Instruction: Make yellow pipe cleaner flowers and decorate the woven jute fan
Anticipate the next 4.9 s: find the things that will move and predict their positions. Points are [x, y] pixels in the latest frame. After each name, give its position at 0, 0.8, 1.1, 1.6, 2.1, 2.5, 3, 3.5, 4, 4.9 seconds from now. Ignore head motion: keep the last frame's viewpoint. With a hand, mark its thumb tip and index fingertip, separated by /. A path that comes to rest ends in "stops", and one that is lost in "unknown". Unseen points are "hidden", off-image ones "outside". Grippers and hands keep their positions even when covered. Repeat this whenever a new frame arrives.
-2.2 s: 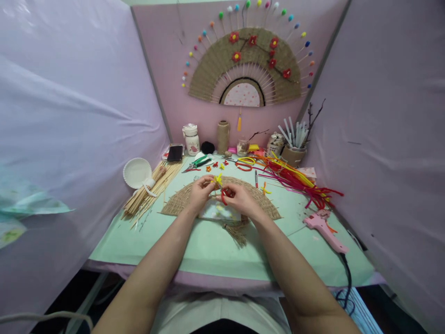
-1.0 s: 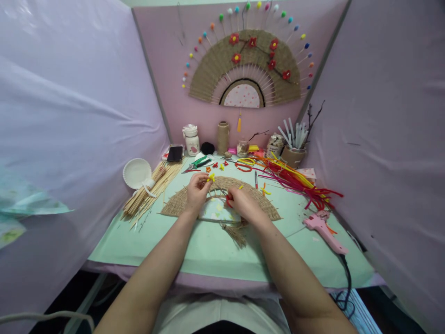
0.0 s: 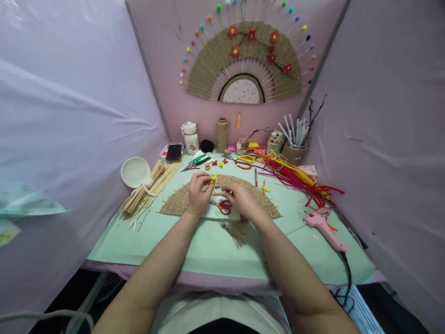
yellow pipe cleaner flower: [214, 178] [221, 183] [221, 183] [221, 182] [221, 183] [222, 179] [220, 185] stops
left hand: [214, 182]/[214, 180] [220, 186]/[220, 184] [219, 186]/[220, 183] [219, 185]/[220, 183] [221, 187]/[222, 183] [219, 187]/[222, 180] [218, 183]/[219, 179] [221, 183]/[222, 179] [222, 187]/[219, 182] [224, 187]/[221, 185]
right hand: [225, 194]/[222, 195] [225, 185]/[221, 186] [224, 185]/[221, 186] [223, 184]/[220, 186] [223, 185]/[222, 186] [223, 182]/[221, 180] [224, 184]/[223, 182] stops

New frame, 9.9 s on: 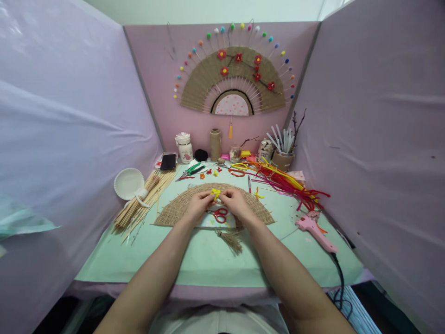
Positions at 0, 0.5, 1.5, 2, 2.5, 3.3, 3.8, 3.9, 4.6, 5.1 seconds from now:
yellow pipe cleaner flower: [216, 194] [216, 192] [217, 192] [218, 192] [219, 195] [219, 195] [220, 193] [221, 195] [226, 182] [211, 179]
left hand: [218, 195]/[218, 194] [213, 194]/[215, 188] [215, 193]/[213, 191] [213, 192]/[215, 188] [216, 194]/[215, 192] [214, 191]/[213, 192] [217, 193]/[215, 193] [217, 193]/[215, 194] [207, 188]/[209, 189] [193, 181]/[195, 182]
right hand: [219, 196]/[220, 200] [220, 192]/[220, 196] [218, 195]/[219, 200] [221, 193]/[219, 197] [220, 195]/[219, 201] [220, 195]/[219, 200] [218, 195]/[219, 197] [220, 194]/[219, 197] [235, 183]/[233, 187] [244, 177]/[243, 183]

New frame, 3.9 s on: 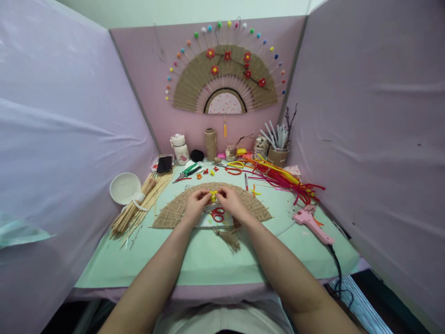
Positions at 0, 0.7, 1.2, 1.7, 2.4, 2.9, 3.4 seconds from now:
yellow pipe cleaner flower: [213, 195] [224, 181] [230, 175] [204, 173] stops
short yellow pipe cleaner offcut: hidden [230, 192] [230, 192] [230, 192] [247, 170] hidden hidden
left hand: [213, 193]/[211, 194] [203, 188]/[205, 189] [188, 183]/[191, 183] [177, 184]/[178, 184] [180, 184]/[181, 183] [185, 184]/[185, 184] [183, 184]/[184, 183]
right hand: [217, 194]/[215, 196] [231, 182]/[229, 186] [239, 175]/[239, 181] [229, 172]/[228, 176] [244, 177]/[242, 177] [253, 192]/[255, 192] [257, 187]/[259, 181]

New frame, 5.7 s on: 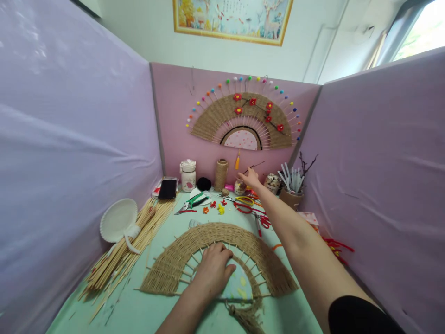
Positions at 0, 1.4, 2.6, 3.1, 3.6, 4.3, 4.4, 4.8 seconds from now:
thin brown twig: [253, 166] [244, 236] [245, 247] [245, 241] [252, 246] [246, 243] stops
left hand: [234, 266]/[235, 258] [228, 251]/[228, 247] [223, 245]/[224, 245] [222, 244]/[223, 242] [230, 244]/[226, 239] [222, 230]/[226, 226] [217, 228]/[222, 222] [215, 226]/[218, 220]
right hand: [240, 172]/[246, 166] [261, 241]/[259, 234] [262, 248]/[260, 246] [264, 246]/[261, 245] [264, 247]/[261, 246] [264, 245]/[261, 244] [268, 238]/[263, 237] [268, 248]/[265, 245]

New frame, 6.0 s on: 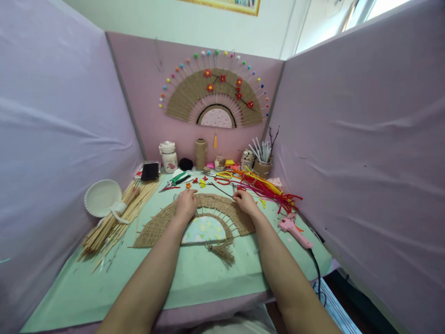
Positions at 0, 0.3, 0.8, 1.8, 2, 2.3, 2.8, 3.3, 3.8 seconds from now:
thin brown twig: [222, 191] [215, 196] [218, 199] [219, 200] [219, 201] [220, 202] [216, 195] [217, 191] [212, 196]
left hand: [194, 196]/[197, 191] [195, 196]/[198, 190] [200, 200]/[204, 202] [204, 200]/[211, 196] [206, 202]/[212, 199] [206, 202]/[211, 200] [201, 195]/[203, 188] [197, 193]/[200, 193] [196, 197]/[200, 198]
right hand: [235, 198]/[233, 199] [234, 203]/[232, 203] [236, 206]/[234, 206] [231, 206]/[231, 206] [232, 206]/[231, 206] [233, 206]/[231, 206] [234, 200]/[231, 201] [236, 191]/[235, 190] [199, 178]/[199, 177]

